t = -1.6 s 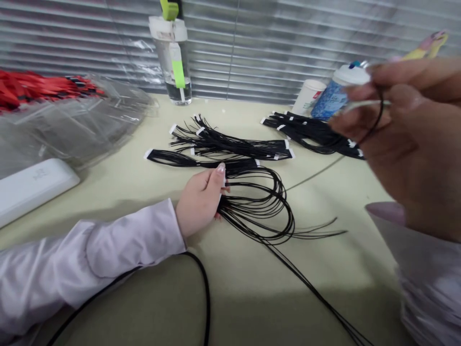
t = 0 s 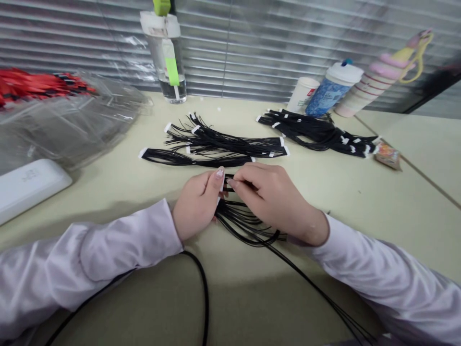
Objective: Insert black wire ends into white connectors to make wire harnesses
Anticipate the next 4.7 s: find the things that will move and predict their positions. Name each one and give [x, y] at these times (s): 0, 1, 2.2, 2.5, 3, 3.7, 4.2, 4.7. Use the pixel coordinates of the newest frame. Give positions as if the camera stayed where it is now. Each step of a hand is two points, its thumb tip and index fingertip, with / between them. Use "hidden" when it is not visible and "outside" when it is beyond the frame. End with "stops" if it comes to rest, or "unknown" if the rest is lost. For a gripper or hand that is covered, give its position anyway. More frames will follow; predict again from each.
black wire harness with white connectors: [249, 217] [250, 191] [255, 204] [257, 214] [252, 219] [253, 201] stops
left hand: [224, 169]/[224, 193] [209, 154]/[214, 174] [220, 162]/[221, 187] [224, 167]/[221, 192] [226, 172]/[222, 198] [215, 160]/[218, 181] [216, 161]/[221, 183] [219, 163]/[221, 186]
right hand: [238, 181]/[238, 191] [254, 200]/[279, 213] [347, 139]/[331, 100] [258, 181]/[258, 188] [245, 189]/[252, 198] [256, 203]/[291, 216] [244, 219]/[245, 223] [241, 216]/[245, 227]

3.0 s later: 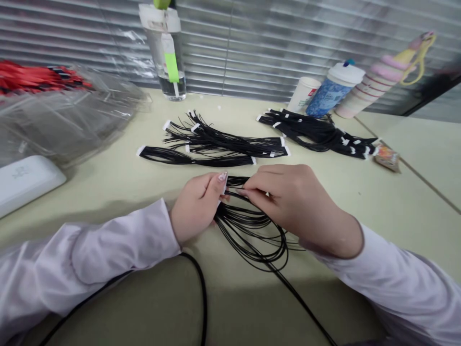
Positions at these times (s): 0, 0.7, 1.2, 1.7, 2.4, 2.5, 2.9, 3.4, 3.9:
black wire harness with white connectors: [252, 221] [253, 202] [253, 203] [254, 205] [255, 208] [255, 207] [256, 215] [252, 228] [251, 228]
left hand: [226, 172]/[221, 199] [214, 159]/[217, 181] [216, 160]/[220, 183] [219, 162]/[220, 186] [223, 165]/[222, 189] [224, 165]/[222, 189] [227, 171]/[223, 194] [230, 176]/[224, 201] [232, 178]/[224, 203]
right hand: [246, 189]/[251, 198] [256, 205]/[292, 218] [243, 220]/[245, 224] [241, 217]/[244, 229] [272, 209]/[279, 220] [303, 188]/[301, 190] [288, 178]/[282, 167] [248, 190]/[249, 201] [248, 193]/[248, 204]

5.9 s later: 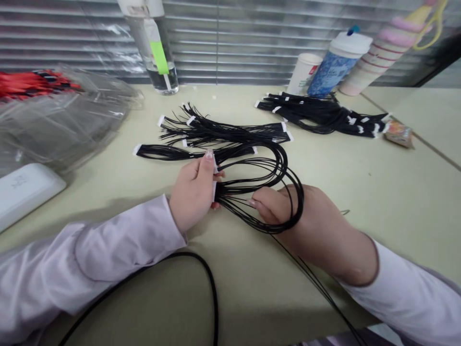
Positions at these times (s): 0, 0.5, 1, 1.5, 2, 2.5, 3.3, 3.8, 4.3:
black wire harness with white connectors: [259, 186] [260, 187] [260, 212] [259, 222] [257, 223] [256, 223] [258, 229] [255, 228] [257, 225]
left hand: [212, 151]/[217, 173] [212, 150]/[219, 175] [225, 164]/[223, 193] [232, 170]/[225, 200] [233, 170]/[226, 199] [234, 171]/[225, 200] [237, 177]/[225, 205] stops
right hand: [264, 206]/[266, 214] [356, 150]/[346, 129] [263, 189]/[262, 194] [260, 192]/[259, 200] [256, 192]/[256, 200] [257, 192]/[258, 203] [256, 198]/[258, 208] stops

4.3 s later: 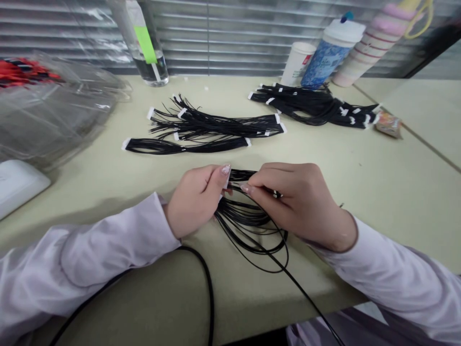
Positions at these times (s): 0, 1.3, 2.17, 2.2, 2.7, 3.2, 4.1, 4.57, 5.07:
black wire harness with white connectors: [251, 216] [253, 187] [256, 186] [256, 186] [257, 188] [256, 197] [256, 217] [256, 218] [254, 181]
left hand: [230, 166]/[218, 195] [209, 144]/[214, 170] [215, 146]/[219, 173] [215, 146]/[219, 173] [219, 147]/[220, 174] [224, 156]/[224, 183] [233, 167]/[229, 195] [234, 169]/[231, 195] [208, 143]/[214, 167]
right hand: [252, 188]/[251, 198] [260, 201]/[289, 216] [245, 202]/[253, 211] [244, 204]/[252, 212] [257, 200]/[265, 212] [348, 124]/[378, 38] [255, 186]/[254, 198] [248, 183]/[256, 198] [288, 215]/[289, 208]

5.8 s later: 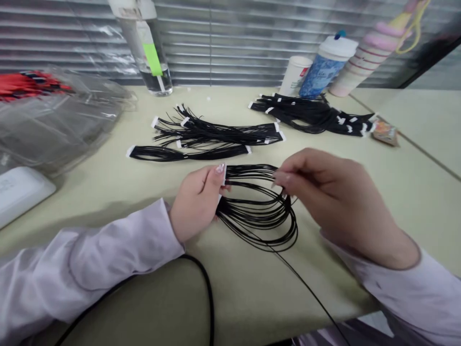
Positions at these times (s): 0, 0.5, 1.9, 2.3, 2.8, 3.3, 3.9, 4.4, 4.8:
black wire harness with white connectors: [259, 210] [258, 222] [258, 230] [260, 232] [249, 181] [255, 194] [257, 222] [254, 225] [252, 225]
left hand: [223, 164]/[221, 192] [234, 176]/[228, 204] [238, 181]/[228, 208] [241, 183]/[230, 208] [207, 146]/[212, 167] [215, 156]/[219, 181] [234, 177]/[229, 203] stops
right hand: [279, 176]/[278, 180] [260, 195]/[259, 204] [260, 200]/[262, 210] [258, 202]/[261, 211] [285, 220]/[288, 220] unknown

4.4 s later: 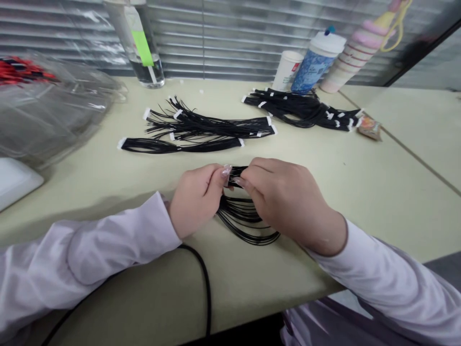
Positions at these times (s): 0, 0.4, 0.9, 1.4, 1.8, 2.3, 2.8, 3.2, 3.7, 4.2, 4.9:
black wire harness with white connectors: [246, 210] [244, 210] [248, 209] [384, 52] [314, 93] hidden hidden hidden hidden hidden hidden
black wire harness with white connectors: [181, 148] [181, 148] [181, 148] [180, 146] [195, 149] [203, 95] [283, 96] [288, 94] hidden hidden hidden
black wire harness with white connectors and loose ends: [223, 126] [223, 126] [223, 126] [223, 126] [223, 126] [223, 126] [223, 126] [221, 127] [220, 136] [211, 127] hidden
left hand: [227, 168]/[222, 193] [227, 164]/[223, 191] [225, 160]/[222, 185] [191, 162]/[197, 145] [137, 150]/[137, 154] [96, 79]/[94, 103] [176, 128]/[176, 118] [183, 123]/[178, 126] [179, 122]/[169, 118] [159, 102]/[157, 104] outside/[115, 28]
right hand: [247, 181]/[250, 190] [247, 181]/[248, 189] [238, 185]/[240, 170] [352, 50]/[366, 44] [245, 144]/[244, 127] [292, 91]/[284, 98] [301, 111]/[312, 92] [268, 135]/[267, 127] [265, 142]/[265, 133] [260, 132]/[260, 118] [363, 53]/[367, 50]

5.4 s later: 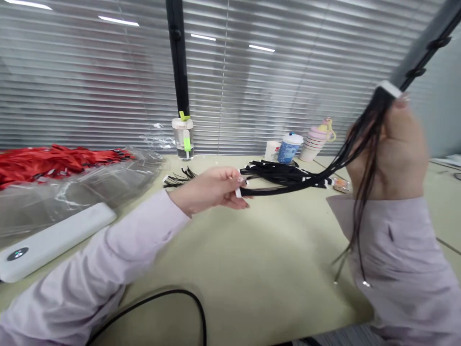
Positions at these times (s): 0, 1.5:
left hand: [249, 183]/[241, 190] [216, 222]/[218, 216]

